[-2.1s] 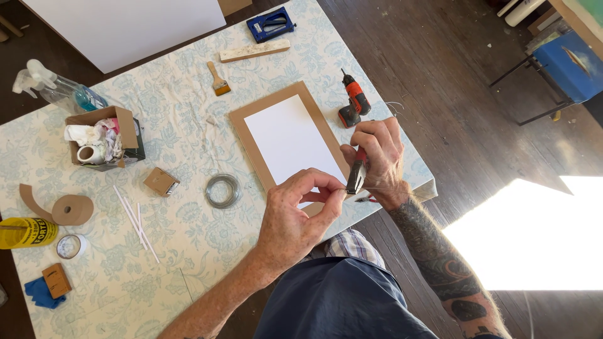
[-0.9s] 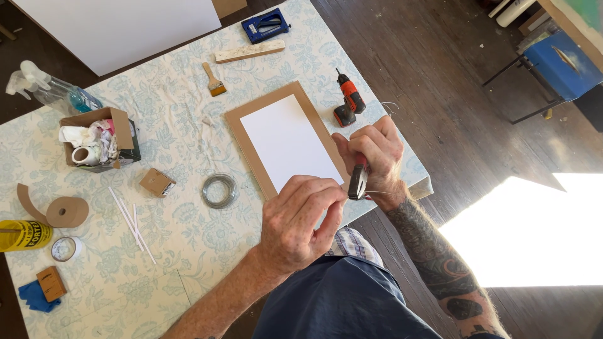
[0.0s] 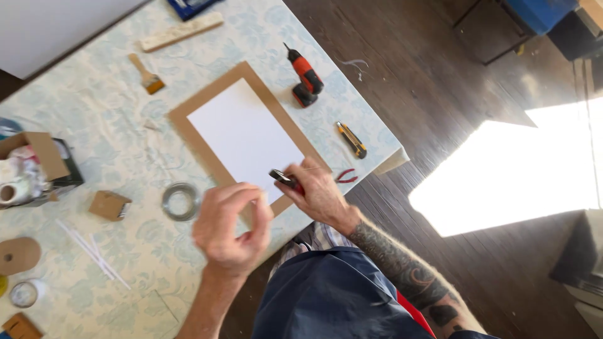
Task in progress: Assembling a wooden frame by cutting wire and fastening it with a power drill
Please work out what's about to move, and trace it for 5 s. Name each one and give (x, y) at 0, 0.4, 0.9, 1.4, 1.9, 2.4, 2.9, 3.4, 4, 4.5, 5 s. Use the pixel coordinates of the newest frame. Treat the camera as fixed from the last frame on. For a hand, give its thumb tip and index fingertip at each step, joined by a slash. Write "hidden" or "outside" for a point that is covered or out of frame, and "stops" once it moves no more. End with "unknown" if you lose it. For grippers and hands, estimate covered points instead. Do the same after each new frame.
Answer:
large pliers with red and black handles: (287, 181) (362, 140) (344, 114) stops
short length of thin wire: (311, 170) (295, 149) (266, 182) (240, 212) (268, 210) (282, 175) (282, 181) (287, 182) (271, 168) (271, 173) (261, 175)
small metal screw: hidden hidden hidden hidden hidden hidden hidden (299, 62) (279, 201) (253, 219) (251, 220)
left hand: (259, 193)/(258, 194) (230, 173)/(228, 170) (227, 204)/(223, 202) (235, 228)/(231, 227) (260, 216)/(256, 215) (254, 201)/(252, 202) (252, 206)/(248, 205) (255, 215)/(249, 211) (279, 208)/(276, 200) (248, 233)/(245, 229) (243, 222)/(242, 220)
right hand: (280, 184)/(291, 181) (360, 132)/(364, 134) (328, 119)/(327, 113) (250, 205)/(246, 207) (279, 210)/(281, 212) (324, 66)/(322, 67) (298, 62)/(299, 64) (303, 65)/(298, 62) (278, 206)/(284, 200) (255, 218)/(252, 212) (253, 218)/(252, 218)

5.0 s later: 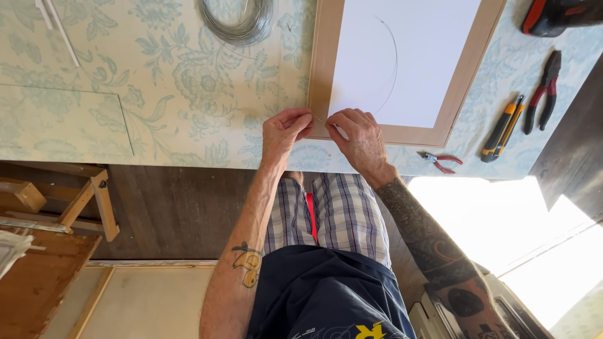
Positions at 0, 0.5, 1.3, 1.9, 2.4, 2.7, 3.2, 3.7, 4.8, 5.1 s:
orange and black cordless drill: (570, 14) (570, 14) (570, 14) (549, 27) (539, 80) (550, 136) (360, 165) (338, 154) (335, 140) (333, 140)
short length of thin wire: (395, 80) (396, 77) (400, 61) (365, 63) (365, 65) (365, 64) (349, 72) (325, 80) (329, 92) (340, 69)
small metal screw: (325, 124) (331, 120) (340, 115) (308, 110) (313, 109) (313, 112) (306, 118) stops
left hand: (312, 117)/(309, 110) (319, 118)/(316, 111) (337, 117)/(330, 109) (303, 121)/(304, 114) (307, 115)/(307, 111) (307, 119)/(307, 113) (310, 121)/(306, 118) (309, 122)/(308, 117) (312, 118)/(307, 111) (317, 119)/(307, 104)
right hand: (329, 125)/(329, 126) (338, 126)/(335, 125) (369, 115)/(378, 100) (582, 21)/(577, 14) (567, 64)/(554, 69) (513, 136)/(531, 115) (349, 188)/(360, 178) (327, 174)/(340, 171) (326, 162)/(337, 155) (321, 160)/(332, 153)

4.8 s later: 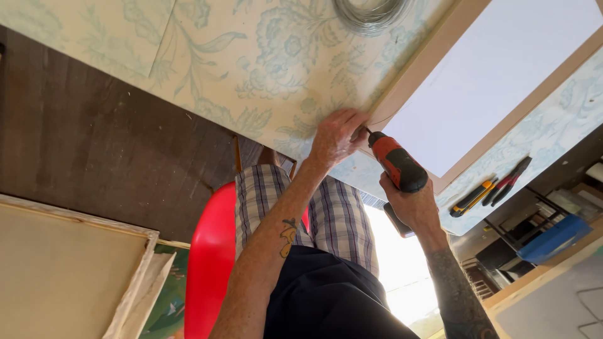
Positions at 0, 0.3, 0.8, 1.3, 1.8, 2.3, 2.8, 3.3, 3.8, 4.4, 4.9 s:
orange and black cordless drill: (397, 162) (398, 162) (399, 160) (396, 164) outside outside (573, 170) stops
short length of thin wire: (394, 113) (415, 99) (396, 112) (397, 101) (419, 94) (445, 86) (452, 109) (469, 139) (462, 155) (464, 166) hidden
small metal screw: (366, 127) (366, 128) (367, 128) (367, 129) (393, 134) (422, 140) hidden hidden hidden hidden hidden
small metal screw: hidden hidden hidden hidden hidden outside outside outside (561, 183) (546, 186) (531, 182)
left hand: (365, 128)/(370, 121) (367, 130)/(371, 114) (367, 128)/(371, 115) (367, 129)/(371, 117) (381, 129)/(383, 111) (453, 63)/(442, 44) (484, 80)/(479, 63) (503, 147)/(502, 134) (489, 168)/(482, 176) (495, 181)/(472, 194) (486, 184)/(463, 194)
right hand: (383, 178)/(390, 176) (383, 175)/(390, 172) (384, 175)/(392, 173) (379, 183)/(391, 184) (574, 198)/outside (581, 157)/outside outside outside (518, 185)/(520, 179) (499, 175)/(506, 174) (488, 174)/(494, 171)

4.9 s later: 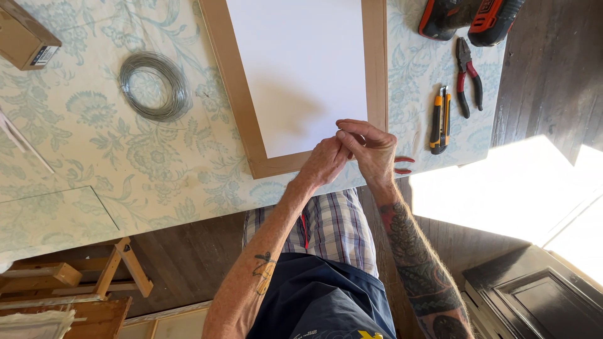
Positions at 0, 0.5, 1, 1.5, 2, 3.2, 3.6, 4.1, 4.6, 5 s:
orange and black cordless drill: (485, 19) (485, 19) (485, 19) (485, 19) (485, 19) (485, 19) (485, 19) (479, 21) (439, 169) (414, 176)
small metal screw: (337, 129) (372, 143) (389, 151) (394, 155) (403, 144) (400, 128) (403, 127) (407, 127) (398, 128) (395, 129)
left hand: (355, 136)/(353, 156) (373, 155)/(370, 145) (379, 160)/(380, 152) (382, 161)/(385, 157) (385, 151)/(388, 146) (388, 137)/(389, 134) (395, 135)/(394, 135) (395, 134)/(395, 133) (390, 138)/(389, 137) (390, 137)/(389, 135)
right hand: (335, 133)/(340, 126) (369, 147)/(375, 141) (377, 153)/(384, 148) (397, 151)/(391, 152) (395, 144)/(396, 143) (392, 133)/(392, 135) (411, 126)/(410, 123) (461, 4)/(478, 2) (429, 186)/(435, 180) (406, 187)/(411, 178)

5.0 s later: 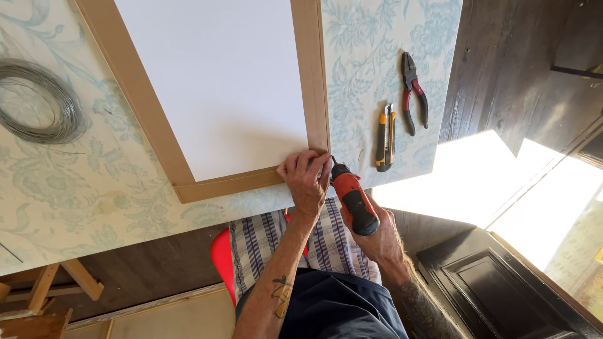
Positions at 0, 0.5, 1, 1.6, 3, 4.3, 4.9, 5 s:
orange and black cordless drill: (354, 199) (355, 195) (352, 193) (350, 194) (363, 185) (366, 183) stops
right hand: (343, 215)/(350, 204) (343, 213)/(351, 204) (346, 220)/(350, 194) (344, 218)/(349, 193) (352, 203)/(363, 183) (353, 201)/(362, 182) (359, 202)/(363, 187) (360, 200)/(365, 188)

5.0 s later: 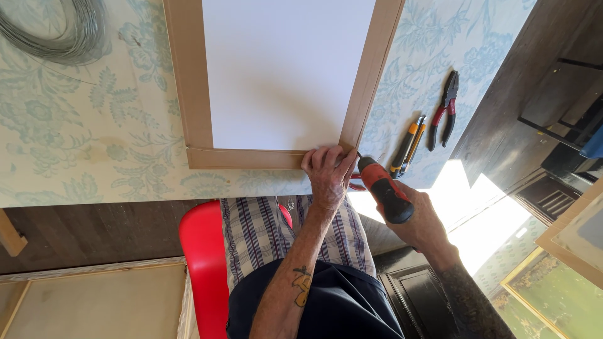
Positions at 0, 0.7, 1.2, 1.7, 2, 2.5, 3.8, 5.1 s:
orange and black cordless drill: (385, 189) (385, 187) (387, 187) (384, 188) (374, 219) (233, 196) (190, 188) (207, 175)
short length of thin wire: hidden (271, 150) (268, 151) (269, 149) (254, 151) hidden hidden hidden
left hand: (355, 156)/(355, 152) (354, 154)/(352, 154) (355, 155)/(352, 155) (356, 155)/(350, 156) (313, 166)/(299, 163) (195, 147)/(172, 141) (178, 144)/(169, 142) (171, 143)/(165, 144)
right hand: (381, 204)/(385, 193) (382, 201)/(385, 193) (383, 202)/(384, 189) (395, 217)/(390, 193) (377, 246)/(372, 218) (220, 220)/(231, 204) (179, 205)/(193, 195) (215, 200)/(209, 187)

